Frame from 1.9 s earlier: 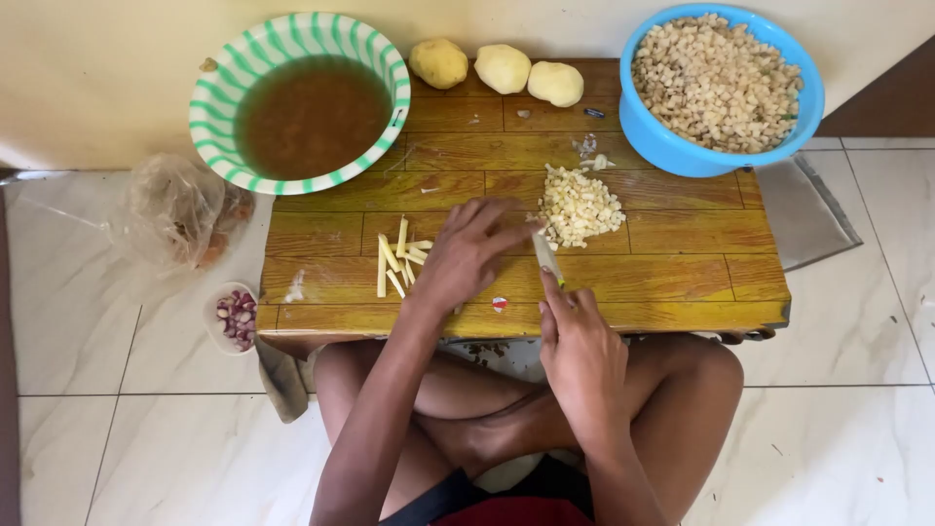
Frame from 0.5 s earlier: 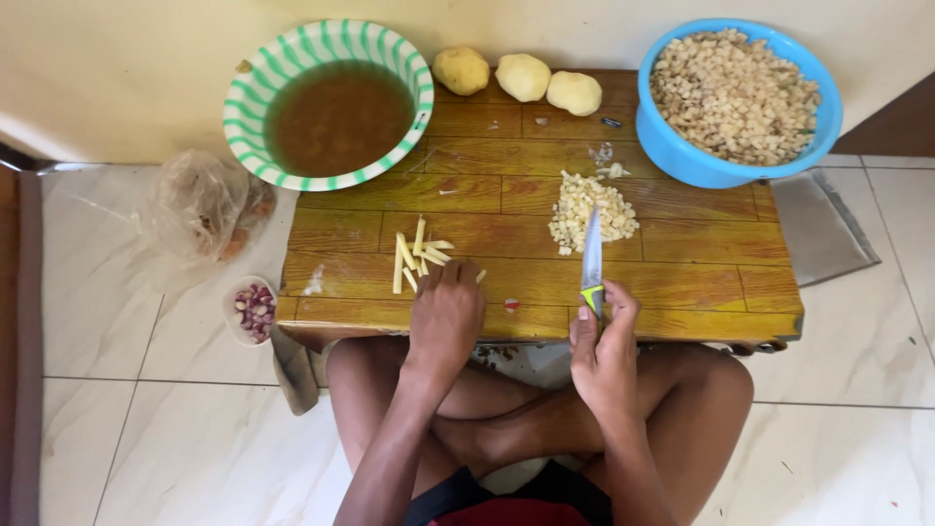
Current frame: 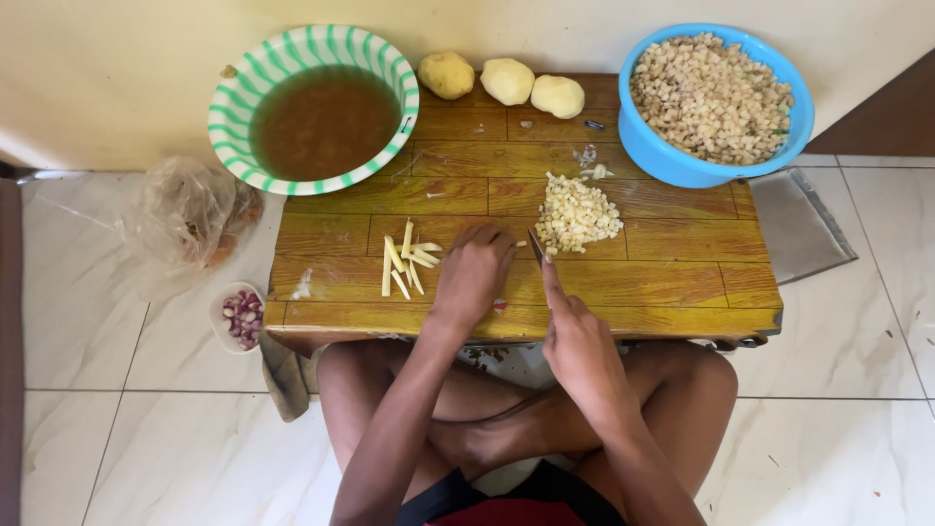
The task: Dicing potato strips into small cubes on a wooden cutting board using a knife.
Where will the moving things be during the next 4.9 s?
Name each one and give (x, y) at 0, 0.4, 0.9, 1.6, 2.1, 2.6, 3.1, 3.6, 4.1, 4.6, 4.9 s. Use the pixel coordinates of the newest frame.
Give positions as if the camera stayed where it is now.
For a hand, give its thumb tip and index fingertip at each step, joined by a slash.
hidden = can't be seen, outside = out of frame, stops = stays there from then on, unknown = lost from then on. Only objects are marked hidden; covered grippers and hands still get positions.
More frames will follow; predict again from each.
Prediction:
right hand: (562, 323)/(548, 259) (558, 323)/(541, 261) (551, 310)/(544, 245) (547, 319)/(534, 252) (548, 315)/(540, 254) (548, 317)/(542, 254) (549, 325)/(540, 262) (539, 319)/(533, 258) (538, 332)/(534, 265) (540, 306)/(540, 247) (538, 330)/(531, 266)

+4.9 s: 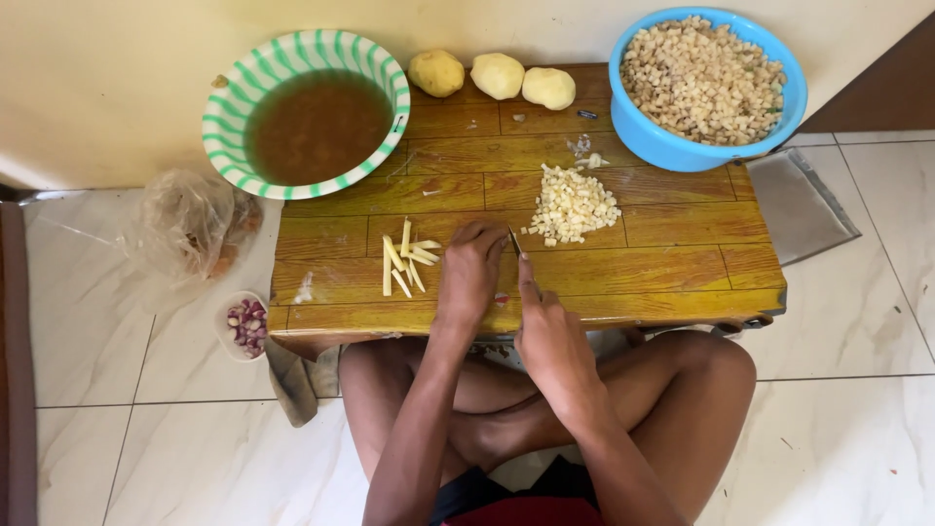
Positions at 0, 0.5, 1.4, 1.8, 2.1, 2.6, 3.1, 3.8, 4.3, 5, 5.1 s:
paring knife with green and grey handle: (519, 248) (516, 243) (506, 254) (501, 236) (516, 240) (535, 233) (536, 248) (551, 251) (533, 239) stops
potato strips: hidden hidden hidden hidden hidden hidden (415, 235) (515, 236) (523, 234) hidden hidden
left hand: (504, 241)/(508, 237) (502, 244)/(503, 237) (492, 244)/(496, 241) (493, 246)/(496, 241) (484, 243)/(490, 230) (475, 240)/(481, 224) (420, 242)/(411, 234) (507, 245)/(510, 238) (519, 240)/(520, 235) stops
right hand: (536, 322)/(526, 259) (529, 316)/(523, 252) (527, 328)/(519, 263) (518, 300)/(507, 242) (529, 313)/(528, 250) (553, 295)/(544, 236) (563, 289)/(542, 239) (570, 282)/(557, 238) (558, 304)/(541, 245) (568, 304)/(543, 248) (569, 304)/(540, 250)

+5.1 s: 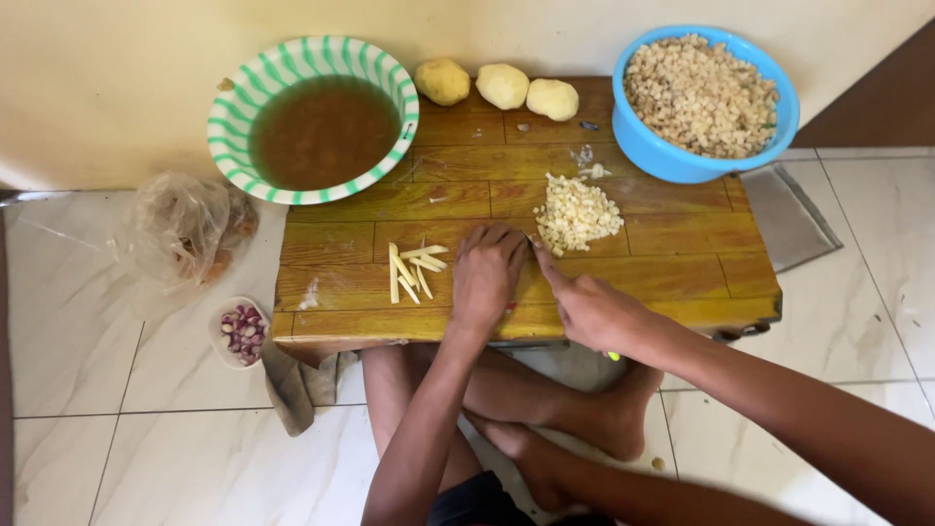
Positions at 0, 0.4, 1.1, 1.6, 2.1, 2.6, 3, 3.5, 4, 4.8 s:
paring knife with green and grey handle: (533, 243) (531, 241) (541, 242) (529, 245) (533, 245) (555, 251) (610, 146) (576, 15) (564, 234) (543, 271)
left hand: (523, 245)/(523, 246) (525, 245)/(527, 245) (525, 246)/(527, 243) (512, 248)/(521, 239) (521, 247)/(527, 244) (529, 257)/(529, 249) (529, 253)/(530, 248) (520, 253)/(522, 246) (518, 252)/(519, 246) (500, 273)/(520, 244)
right hand: (574, 309)/(545, 256) (570, 308)/(538, 250) (551, 312)/(545, 246) (550, 318)/(542, 251) (567, 311)/(540, 252) (604, 286)/(564, 260) (628, 180)/(623, 180) (581, 41)/(581, 32) (573, 265)/(564, 235) (566, 322)/(555, 282)

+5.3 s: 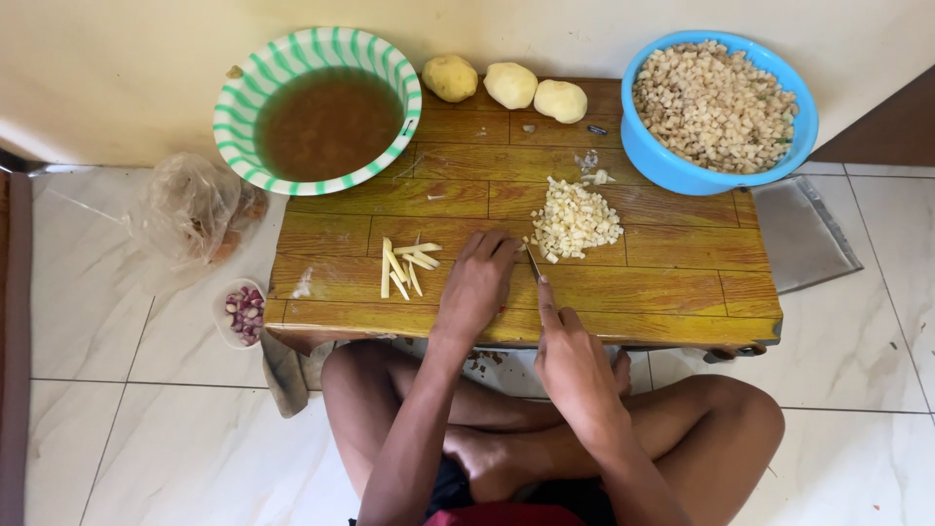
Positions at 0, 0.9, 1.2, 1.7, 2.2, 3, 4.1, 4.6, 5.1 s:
paring knife with green and grey handle: (536, 270) (529, 269) (523, 267) (525, 243) (524, 272) (532, 292) (526, 284) (521, 270) (521, 279)
right hand: (556, 340)/(545, 279) (548, 350)/(537, 283) (538, 346)/(536, 278) (538, 318)/(535, 249) (539, 355)/(535, 283) (544, 332)/(545, 300) (542, 356)/(539, 298) (539, 344)/(528, 283) (542, 356)/(529, 289)

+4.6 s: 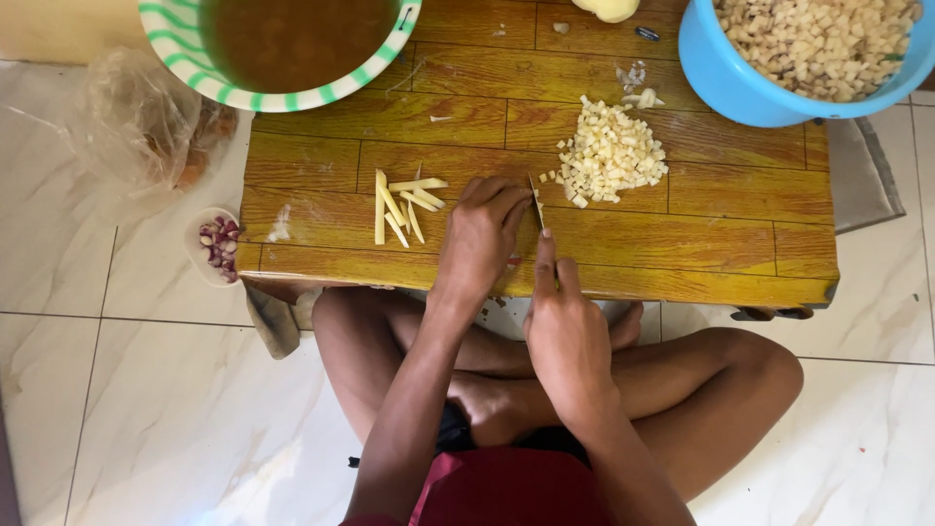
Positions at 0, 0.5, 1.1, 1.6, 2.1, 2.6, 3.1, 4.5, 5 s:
paring knife with green and grey handle: (541, 216) (542, 229) (552, 200) (532, 226) (543, 197) (540, 233) (536, 227) (548, 242) (534, 200)
left hand: (527, 203)/(531, 196) (523, 205)/(529, 197) (521, 201)/(524, 196) (513, 207)/(516, 194) (511, 202)/(518, 195) (515, 205)/(521, 196) (506, 210)/(542, 204) (517, 205)/(516, 194) (522, 197)/(524, 194)
right hand: (555, 303)/(549, 233) (559, 319)/(551, 243) (564, 286)/(559, 221) (546, 313)/(544, 247) (554, 291)/(551, 227) (553, 288)/(554, 243) (544, 289)/(533, 247) (566, 309)/(564, 254) (557, 282)/(548, 217)

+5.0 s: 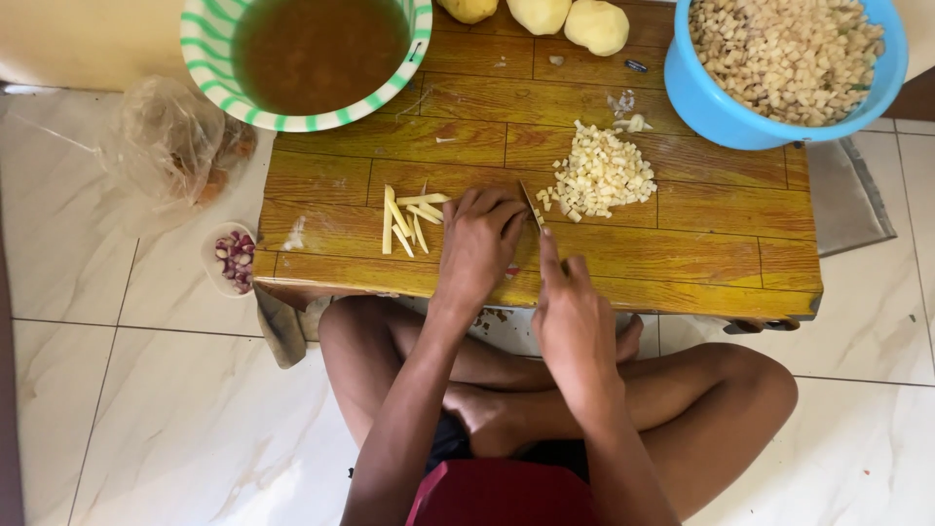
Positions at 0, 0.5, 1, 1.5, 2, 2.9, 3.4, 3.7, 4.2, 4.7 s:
paring knife with green and grey handle: (535, 215) (535, 245) (557, 235) (560, 268) (560, 272) (564, 273) (559, 257) (555, 251) (557, 226) (547, 221)
potato strips: hidden hidden hidden hidden (436, 211) (441, 208) (538, 216) (539, 214) (539, 210) hidden
left hand: (524, 212)/(525, 210) (499, 198)/(510, 182) (509, 238)/(564, 229) (519, 227)/(539, 195) (420, 225)/(428, 203) (432, 215)/(427, 212) (528, 219)/(528, 214) (533, 219)/(533, 210) stops
right hand: (557, 293)/(548, 230) (553, 304)/(549, 261) (570, 302)/(551, 259) (579, 326)/(578, 280) (577, 326)/(581, 290) (583, 324)/(585, 286) (572, 332)/(576, 265) (564, 336)/(571, 267) (566, 316)/(569, 247) (557, 314)/(555, 238)

